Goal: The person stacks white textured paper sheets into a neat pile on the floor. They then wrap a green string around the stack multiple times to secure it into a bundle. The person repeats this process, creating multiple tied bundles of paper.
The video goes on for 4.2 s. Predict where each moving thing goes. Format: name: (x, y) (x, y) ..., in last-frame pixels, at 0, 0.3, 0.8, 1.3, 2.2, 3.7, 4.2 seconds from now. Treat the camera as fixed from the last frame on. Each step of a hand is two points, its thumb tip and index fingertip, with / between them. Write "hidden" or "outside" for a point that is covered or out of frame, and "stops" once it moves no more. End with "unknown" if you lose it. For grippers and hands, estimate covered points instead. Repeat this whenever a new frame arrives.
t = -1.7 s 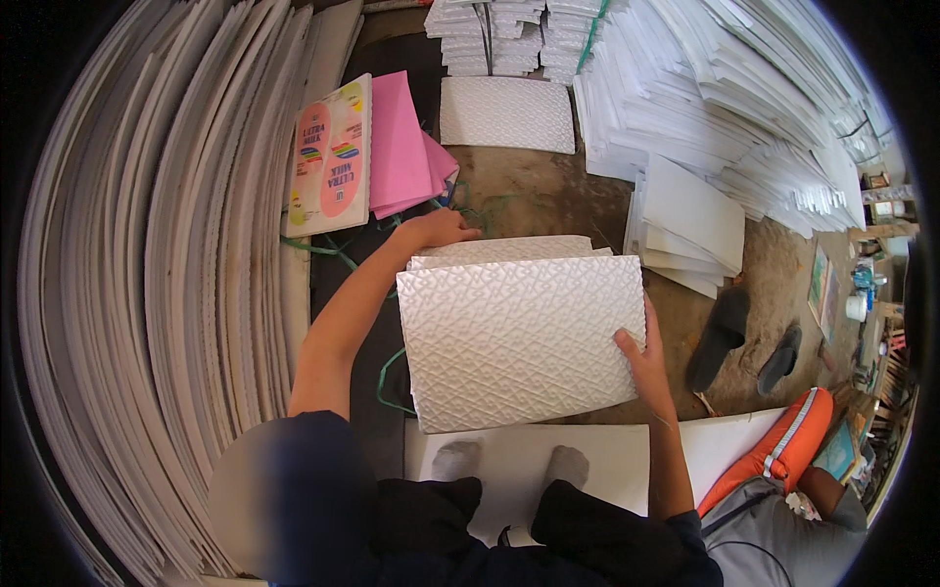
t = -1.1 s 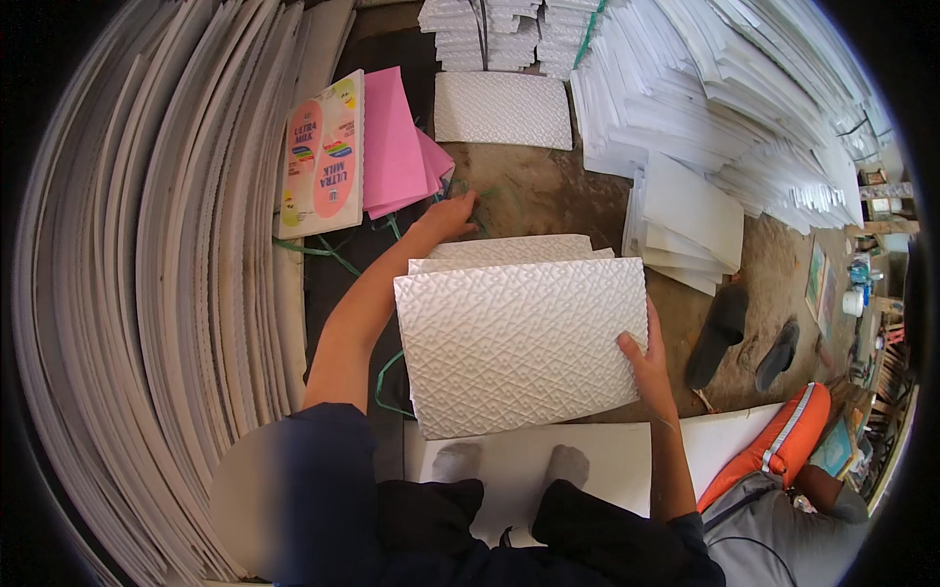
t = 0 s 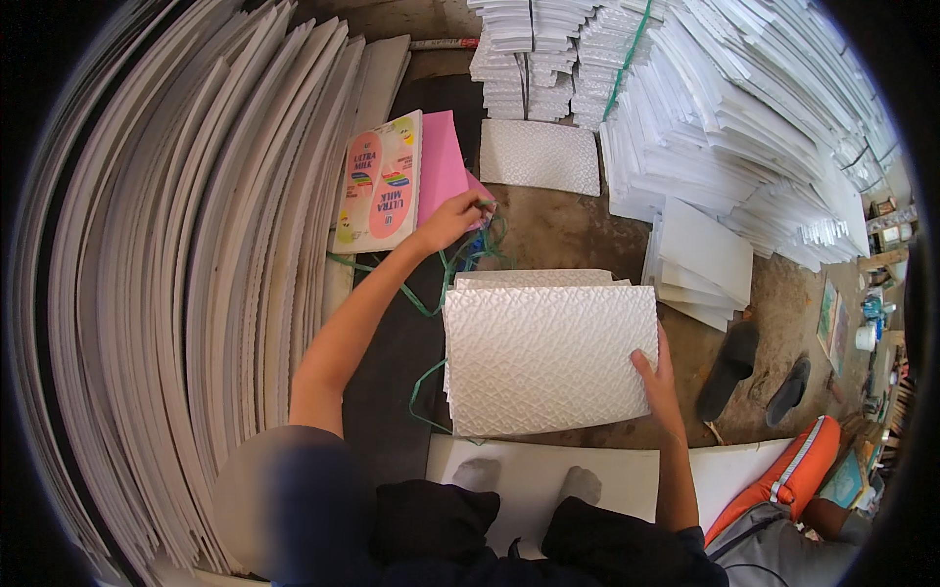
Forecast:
green string: (489, 227) (466, 254) (458, 221) (467, 237) (509, 444) stops
left hand: (483, 215)/(489, 215) (455, 246)/(455, 229) (429, 202)/(424, 217) (438, 197)/(433, 205) (438, 341)/(461, 332) (668, 341)/(666, 329) (454, 155)/(459, 159)
right hand: (634, 354)/(651, 320) (635, 351)/(651, 319) (635, 352)/(651, 321) (637, 351)/(652, 319) (649, 327)/(624, 322) (697, 323)/(669, 297) (782, 335)/(771, 319)

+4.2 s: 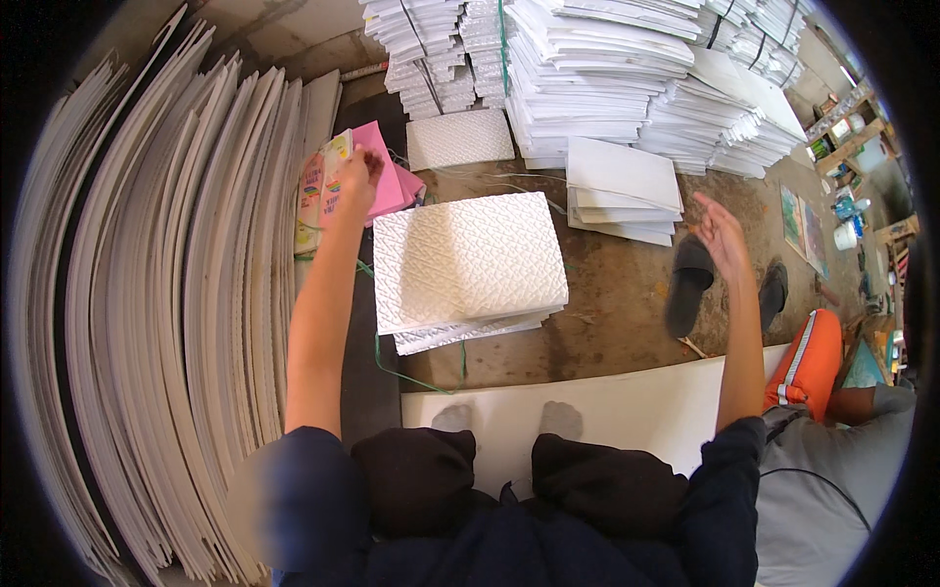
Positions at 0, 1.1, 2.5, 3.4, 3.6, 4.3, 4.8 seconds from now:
green string: (382, 364) (367, 348) (423, 268) (490, 164) (627, 274) (551, 348) (551, 348)
left hand: (363, 148)/(368, 150) (336, 338)/(355, 350) (404, 336)/(394, 316) (300, 261)/(287, 241) (337, 261)/(340, 250) (421, 348)/(379, 304) (423, 367)/(365, 306)
right hand: (697, 207)/(683, 200) (608, 176)/(596, 167) (458, 264)/(438, 278) (615, 176)/(603, 187) (677, 221)/(670, 229) (530, 231)/(540, 208) (533, 228)/(544, 202)

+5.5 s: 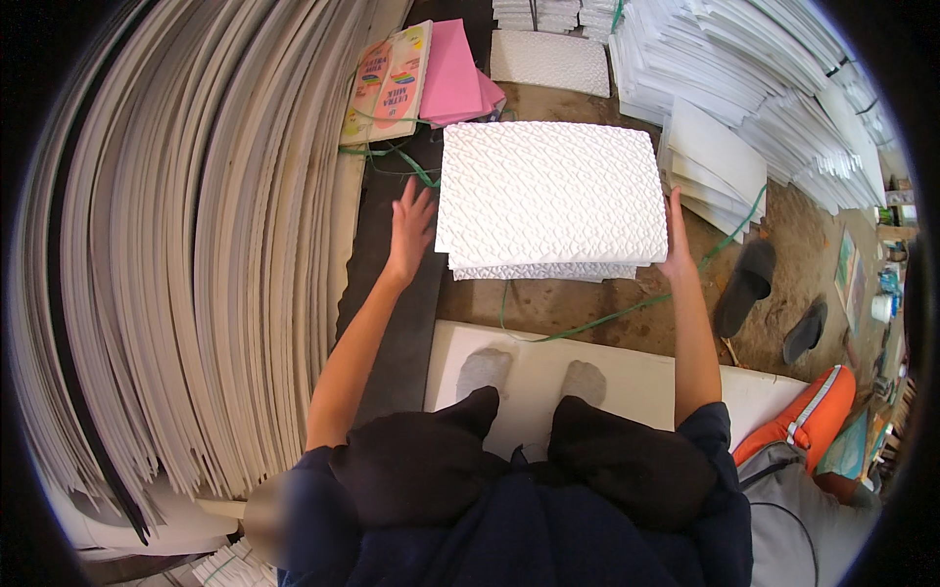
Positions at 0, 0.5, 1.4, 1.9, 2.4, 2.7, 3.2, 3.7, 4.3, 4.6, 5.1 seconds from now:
left hand: (396, 201)/(416, 183) (422, 199)/(447, 186) (438, 212)/(440, 181) (440, 170)/(456, 162) (428, 174)/(447, 170) (435, 199)/(419, 161) (477, 281)/(459, 254) (440, 282)/(405, 218) (405, 167)/(405, 151) (411, 192)/(415, 185) (407, 181)/(413, 173)
right hand: (677, 187)/(643, 185) (669, 205)/(635, 197) (670, 188)/(655, 176) (657, 179)/(644, 172) (674, 184)/(642, 182) (661, 180)/(655, 173) (560, 147)/(569, 137) (620, 162)/(633, 123) (697, 226)/(685, 217) (545, 329)/(545, 318) (560, 313)/(556, 311)

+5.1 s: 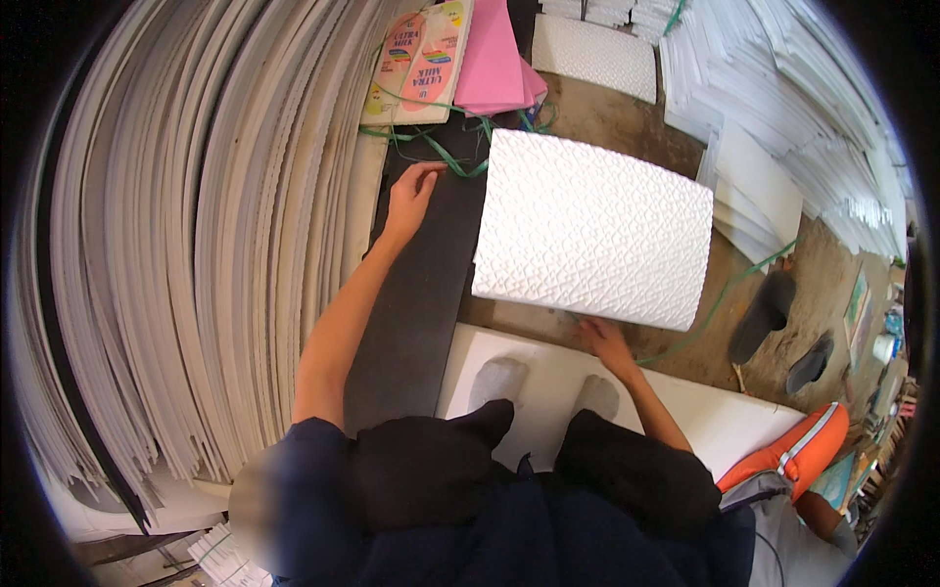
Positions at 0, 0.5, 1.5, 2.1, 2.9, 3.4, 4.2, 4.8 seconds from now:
stack of white textured sheets: (593, 229) (593, 229) (593, 229) (593, 229) (630, 229) stops
green string: (654, 357) (722, 327) (637, 348) (666, 320) (699, 325) (699, 242) (674, 242) (698, 258)
left hand: (437, 174)/(444, 164) (503, 132)/(502, 126) (576, 98)/(564, 79) (658, 107)/(644, 112) (679, 217)/(673, 220) (643, 233)/(640, 262) (640, 211)/(625, 238) (598, 110)/(577, 104)
right hand: (583, 326)/(578, 323) (648, 344)/(642, 349) (638, 349)/(638, 354) (672, 283)/(675, 282) (734, 267)/(732, 275) (756, 142)/(748, 129) (651, 237)/(653, 216) (809, 326)/(809, 345)

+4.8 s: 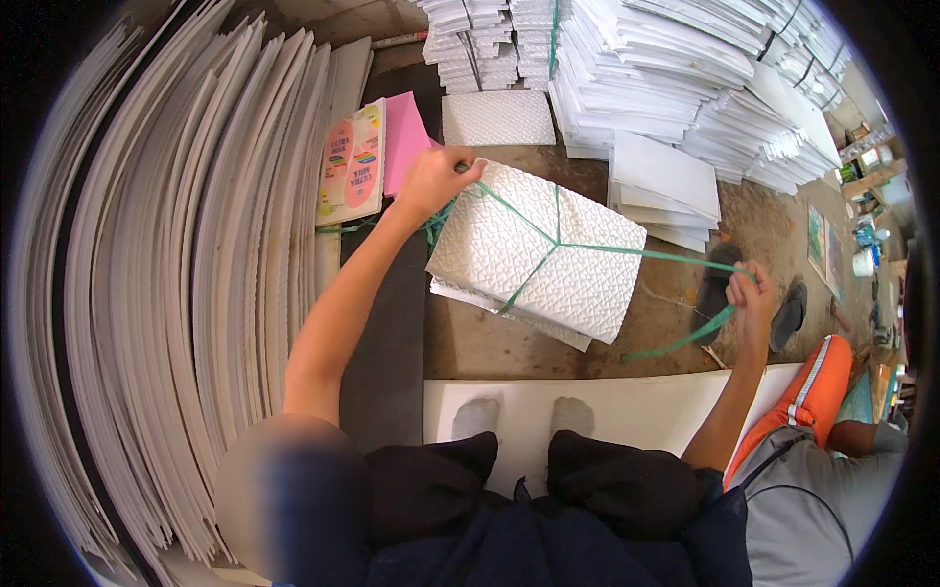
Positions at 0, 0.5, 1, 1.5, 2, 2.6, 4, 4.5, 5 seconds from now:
green string: (558, 245) (532, 236) (525, 243) stops
left hand: (479, 167)/(463, 168) (425, 190)/(412, 201) (466, 188)/(457, 180) (445, 312)/(419, 229) (440, 297)/(428, 237) (441, 289)/(432, 248) (417, 246)/(427, 237) (485, 250)/(480, 230) (496, 204)/(480, 206)
right hand: (735, 267)/(743, 284) (667, 319)/(669, 311) (637, 224)/(633, 209) (634, 219)/(624, 204) (610, 229)/(604, 216) (614, 231)/(606, 218) (626, 282)/(608, 272) (577, 233)/(583, 227) (616, 264)/(617, 266)

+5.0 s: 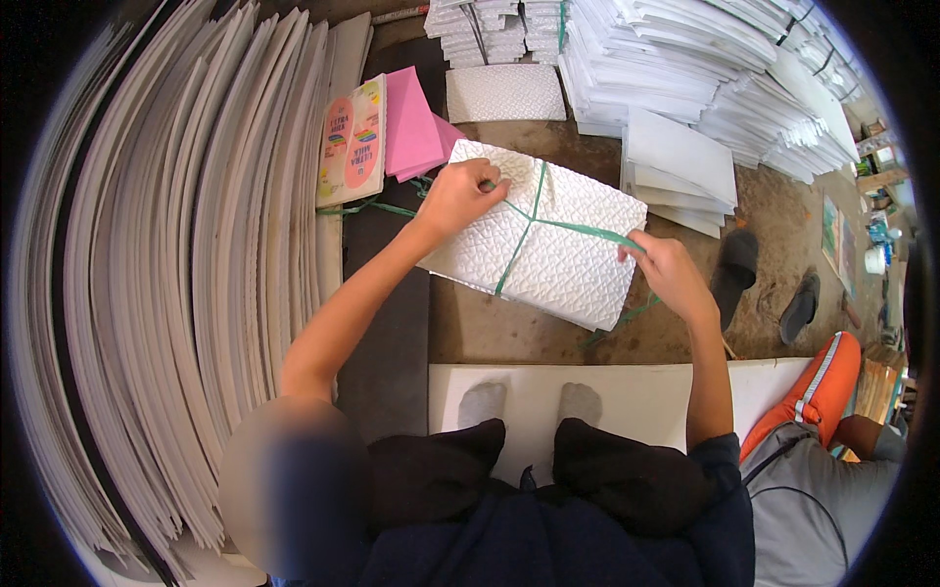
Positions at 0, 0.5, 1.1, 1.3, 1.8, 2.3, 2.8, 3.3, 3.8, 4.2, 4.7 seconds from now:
stack of white textured sheets: (532, 235) (532, 235) (531, 234) (533, 234) (532, 235) (532, 235) (532, 248) (535, 243) (539, 249) (532, 250) (538, 201)
green string: (532, 220) (532, 219) (534, 224) (535, 223) (538, 225) (528, 236) (524, 251) (532, 242) (533, 239) (516, 234) (520, 197)
left hand: (504, 183)/(486, 185) (473, 190)/(464, 187) (458, 202)/(447, 200) (459, 222)/(446, 221) (423, 198)/(414, 199) (422, 200)/(404, 213) (454, 231)/(454, 242) (460, 243)/(463, 255) (466, 260)/(472, 274) (454, 270)/(455, 286) (448, 226)/(451, 243)
right hand: (631, 250)/(632, 252) (652, 227)/(654, 262) (656, 243)/(655, 277) (667, 235)/(664, 272) (682, 253)/(662, 276) (647, 283)/(637, 295) (615, 298)/(597, 289) (625, 282)/(608, 274) (633, 280)/(618, 272) (629, 264)/(612, 263) (629, 224)/(614, 237)

